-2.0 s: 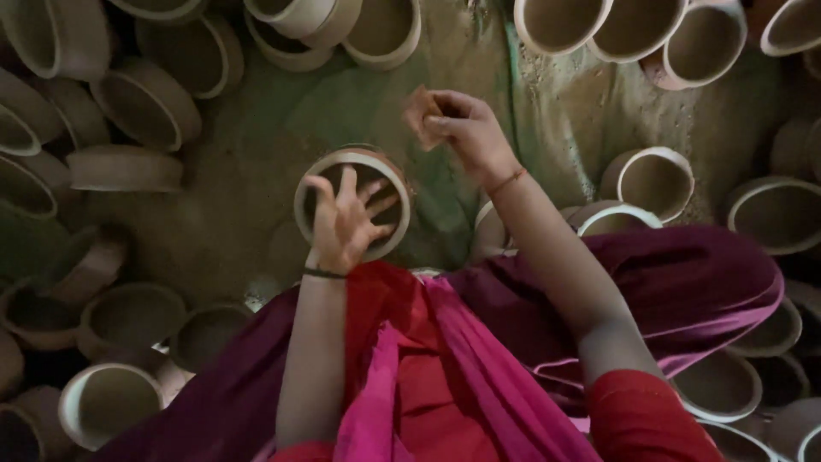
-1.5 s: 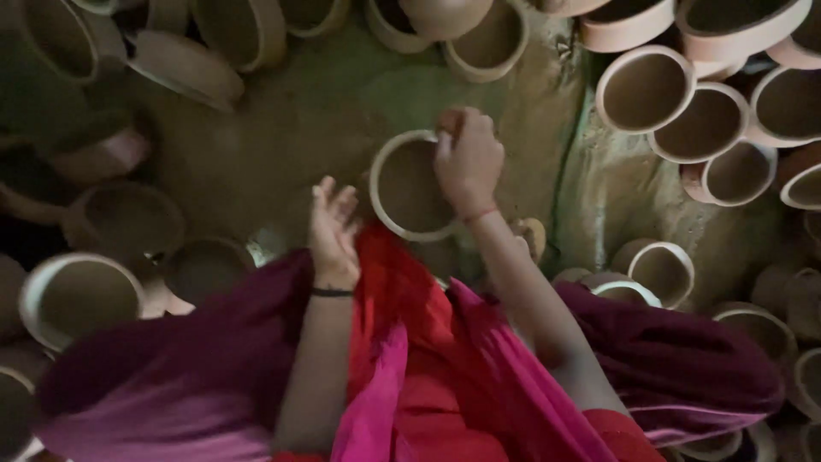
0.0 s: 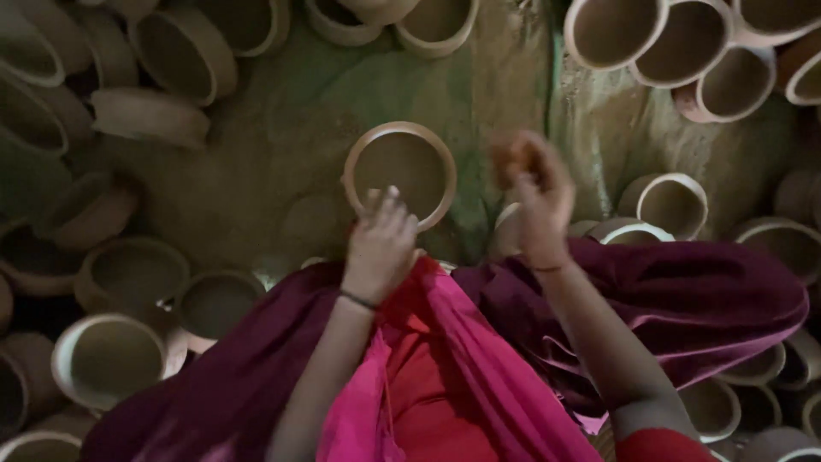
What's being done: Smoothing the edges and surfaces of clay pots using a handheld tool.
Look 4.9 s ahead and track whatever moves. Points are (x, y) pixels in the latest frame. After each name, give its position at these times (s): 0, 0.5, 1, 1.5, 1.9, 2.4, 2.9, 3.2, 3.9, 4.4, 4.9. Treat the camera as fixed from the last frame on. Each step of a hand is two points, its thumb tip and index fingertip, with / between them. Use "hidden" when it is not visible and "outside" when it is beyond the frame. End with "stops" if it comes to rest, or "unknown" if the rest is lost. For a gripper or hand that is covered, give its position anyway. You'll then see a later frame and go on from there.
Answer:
shallow clay pot: (400, 176) (238, 209) (143, 252) (144, 265) stops
shallow clay pot: (150, 118) (150, 118) (150, 118) (124, 144) (180, 196) (266, 254) (244, 246) (244, 238) (332, 231) (339, 228) (337, 225)
small brown smoothing sponge: (511, 159) (558, 140) (413, 185) (385, 184) (367, 184) (350, 183) (362, 187) (363, 182) (360, 233) (333, 237) (327, 256)
left hand: (421, 239)/(405, 214) (270, 264)/(266, 259) (173, 257)/(157, 223) (95, 151)/(123, 139) (136, 198)/(148, 189) (203, 262)/(231, 235) (195, 274)/(217, 243) (181, 285)/(212, 243) (250, 267)/(295, 226) (253, 263)/(300, 223) (248, 269)/(305, 224)
right hand: (508, 171)/(511, 141) (558, 140)/(560, 157) (417, 198)/(416, 155) (380, 211)/(374, 199) (374, 197)/(348, 164) (375, 209)/(358, 189) (377, 201)/(354, 203) (374, 196)/(353, 199) (377, 240)/(366, 221) (358, 227)/(342, 205) (351, 248)/(321, 228)

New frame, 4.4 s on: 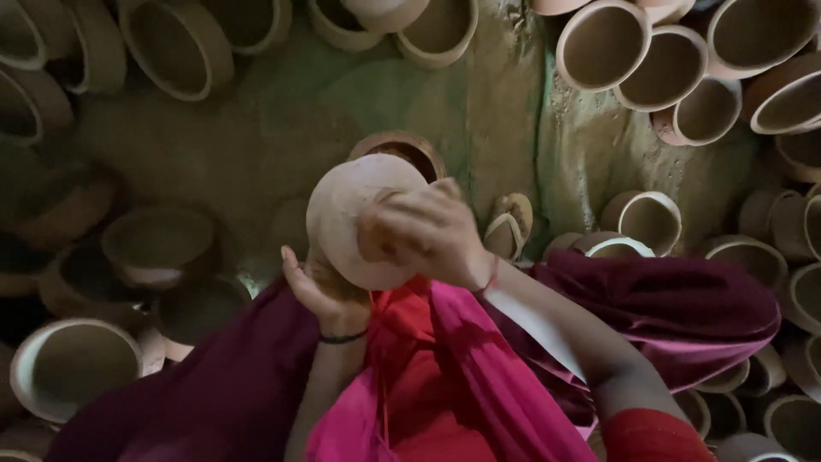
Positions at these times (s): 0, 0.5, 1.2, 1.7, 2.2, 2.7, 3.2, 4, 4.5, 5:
shallow clay pot: (369, 221) (370, 217) (365, 211) (363, 216) (372, 230) (356, 215) (342, 199) (378, 246) (396, 252) (411, 255)
small brown smoothing sponge: (378, 228) (365, 249) (426, 242) (370, 147) (421, 187) (426, 223) (414, 208) (397, 262) (387, 244) (414, 206)
left hand: (280, 251)/(327, 212) (275, 257)/(334, 214) (284, 245)/(327, 213) (258, 252)/(322, 206) (293, 241)/(324, 214) (301, 242)/(323, 210) (278, 244)/(307, 206) (339, 216)/(373, 204) (340, 216)/(387, 207) (325, 256)/(410, 256)
right hand: (403, 220)/(394, 197) (389, 241)/(363, 218) (438, 260)/(416, 241) (389, 165)/(357, 140) (447, 204)/(418, 180) (435, 240)/(422, 221) (431, 221)/(415, 192) (396, 288)/(395, 283) (401, 265)/(386, 265) (425, 233)/(399, 221)

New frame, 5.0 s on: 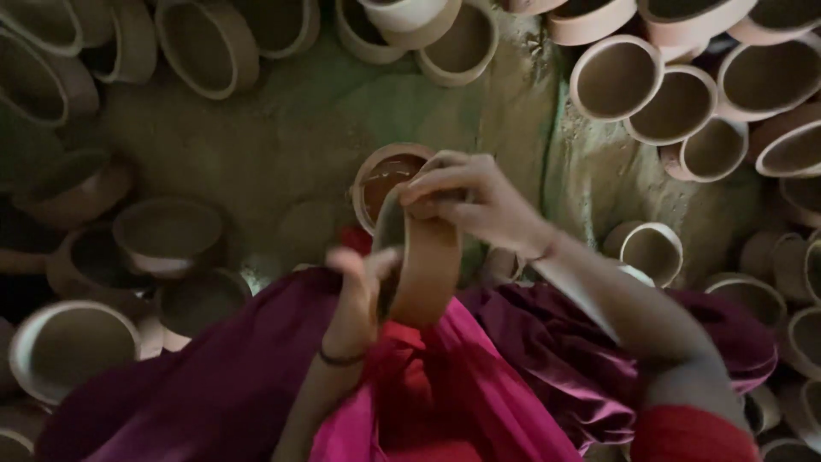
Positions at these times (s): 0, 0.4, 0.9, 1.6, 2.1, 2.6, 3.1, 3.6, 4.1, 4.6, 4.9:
shallow clay pot: (418, 255) (410, 262) (426, 251) (401, 247) (395, 234) (414, 247) (398, 255) (404, 249) (406, 230) (414, 254) (367, 224)
small brown smoothing sponge: (423, 205) (408, 228) (432, 206) (400, 259) (402, 288) (406, 282) (403, 309) (398, 297) (426, 303) (393, 166) (486, 132)
left hand: (334, 254)/(417, 256) (340, 240)/(419, 226) (349, 266)/(423, 244) (331, 263)/(406, 255) (312, 257)/(401, 242) (339, 261)/(422, 233) (321, 243)/(408, 233) (324, 240)/(414, 224) (298, 218)/(393, 200) (321, 281)/(400, 244) (308, 220)/(377, 205)
right hand: (434, 232)/(408, 219) (418, 251)/(401, 245) (438, 239)/(415, 227) (404, 251)/(387, 248) (414, 296)/(399, 306) (413, 281)/(401, 286) (415, 318)/(397, 324) (404, 300)/(398, 299) (431, 315)/(419, 323) (398, 167)/(378, 167) (490, 132)/(484, 95)

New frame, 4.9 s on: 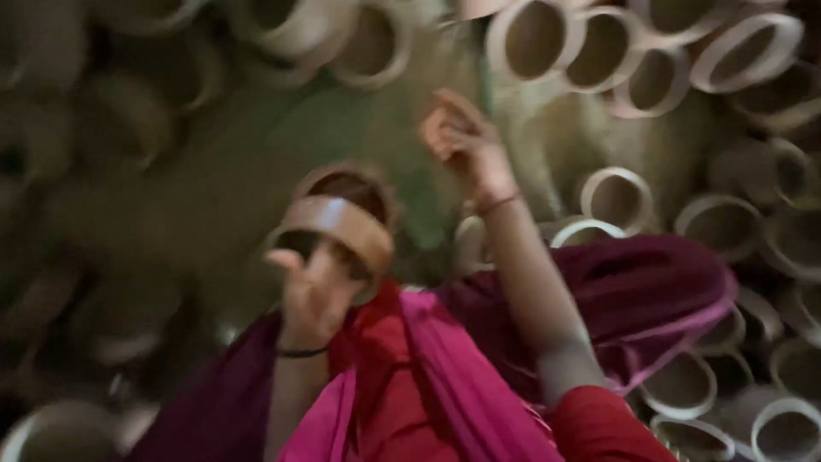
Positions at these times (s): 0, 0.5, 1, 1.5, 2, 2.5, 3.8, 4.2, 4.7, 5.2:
shallow clay pot: (331, 244) (367, 192) (367, 192) (367, 192) (367, 192) (367, 192) (319, 206) (25, 345) outside (22, 363)
small brown smoothing sponge: (437, 132) (359, 107) (448, 108) (417, 138) (401, 169) (397, 218) (512, 175) (501, 184) (490, 207) hidden
left hand: (272, 249)/(347, 220) (323, 172)/(358, 172) unknown
right hand: (440, 132)/(429, 96) (378, 129)/(370, 104) (448, 122)/(437, 109) (413, 152)/(425, 134) (418, 193)/(391, 186) (402, 227)/(395, 190) (519, 186)/(503, 158) (510, 192)/(500, 165) (493, 217)/(483, 179) (374, 239)/(359, 225)

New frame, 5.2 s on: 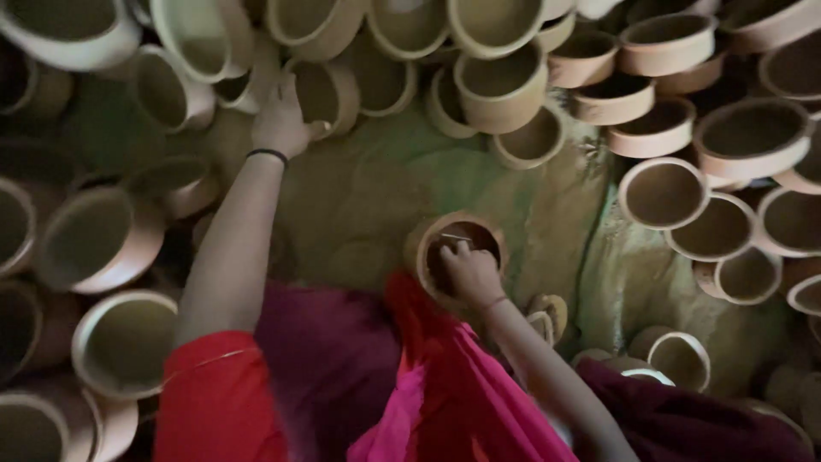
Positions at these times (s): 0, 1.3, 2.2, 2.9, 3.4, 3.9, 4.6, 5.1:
shallow clay pot: hidden (338, 140) (457, 253) (455, 258) (459, 244) (483, 277) (463, 256) (457, 242)
small brown smoothing sponge: hidden (506, 240) (483, 288) (449, 285) (495, 312) (516, 237) (495, 211) (510, 252)
left hand: (325, 127)/(286, 74) (306, 95)/(327, 92) (379, 250)/(429, 234) (377, 256)/(432, 241) (395, 252)/(423, 232) (423, 251)/(457, 244) (379, 252)/(441, 234) (370, 259)/(425, 231)
right hand: (452, 269)/(444, 252) (509, 262)/(498, 247) (498, 288)/(503, 274) (481, 292)/(462, 278) (500, 320)/(496, 306) (539, 248)/(513, 225) (494, 246)/(496, 209) (540, 276)/(553, 243)

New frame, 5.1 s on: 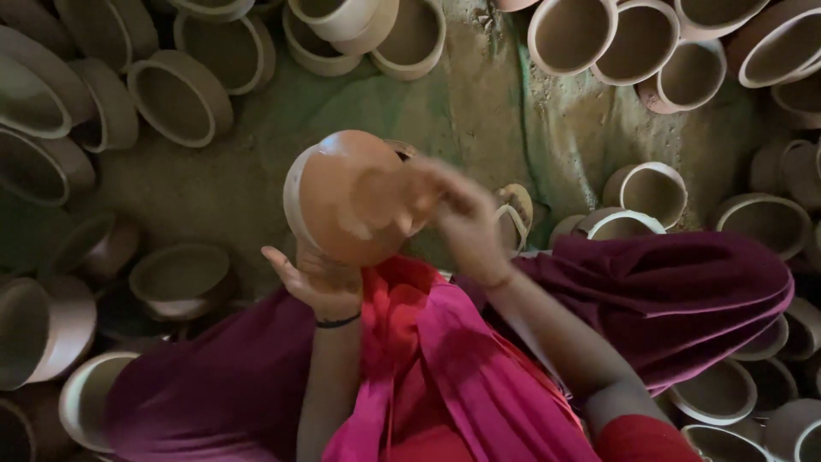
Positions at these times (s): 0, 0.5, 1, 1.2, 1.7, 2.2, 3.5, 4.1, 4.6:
shallow clay pot: (349, 198) (372, 215) (384, 242) (401, 233) (389, 244) (383, 259) (389, 236) stops
small brown smoothing sponge: (380, 193) (383, 260) (384, 282) (396, 172) (392, 200) (391, 251) (387, 258) (392, 279) (390, 277)
left hand: (264, 252)/(311, 201) (291, 239)/(361, 204) (300, 244)/(388, 225) (317, 272)/(399, 257) (330, 247)/(402, 221) (326, 249)/(399, 219) (313, 292)/(387, 269) (325, 252)/(409, 236) (322, 237)/(403, 214)
right hand: (420, 204)/(419, 166) (405, 260)/(376, 258) (400, 280)/(376, 284) (404, 192)/(378, 179) (400, 216)/(378, 200) (403, 255)/(383, 247) (430, 248)/(397, 227) (413, 280)/(390, 286) (408, 289)/(387, 289)

